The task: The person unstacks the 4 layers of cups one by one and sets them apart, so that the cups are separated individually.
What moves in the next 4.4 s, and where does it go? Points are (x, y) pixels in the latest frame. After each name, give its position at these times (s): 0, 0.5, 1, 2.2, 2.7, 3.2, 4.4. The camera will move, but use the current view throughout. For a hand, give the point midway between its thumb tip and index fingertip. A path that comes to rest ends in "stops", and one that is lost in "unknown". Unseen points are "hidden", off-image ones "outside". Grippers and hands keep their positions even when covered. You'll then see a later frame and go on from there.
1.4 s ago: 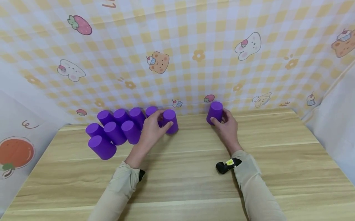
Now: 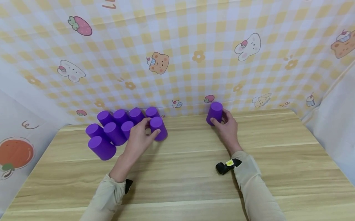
purple plastic cup: (159, 128) (156, 130) (153, 131) (149, 131) stops
purple plastic cup: (215, 114) (215, 113) (215, 114) (215, 114) (215, 114) (215, 114) (185, 111)
left hand: (154, 126) (151, 127) (148, 128) (140, 128) (138, 138) (150, 165) (156, 177)
right hand: (215, 114) (215, 114) (215, 114) (215, 114) (215, 114) (215, 114) (185, 112)

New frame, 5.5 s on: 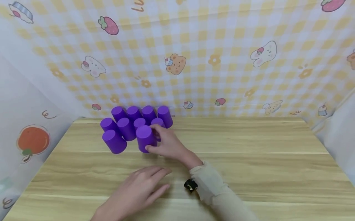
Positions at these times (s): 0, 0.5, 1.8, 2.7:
purple plastic cup: (146, 139) (131, 148) (129, 143) (130, 143)
left hand: (168, 179) (168, 183) (165, 185) (171, 198)
right hand: (144, 138) (129, 147) (129, 142) (156, 155)

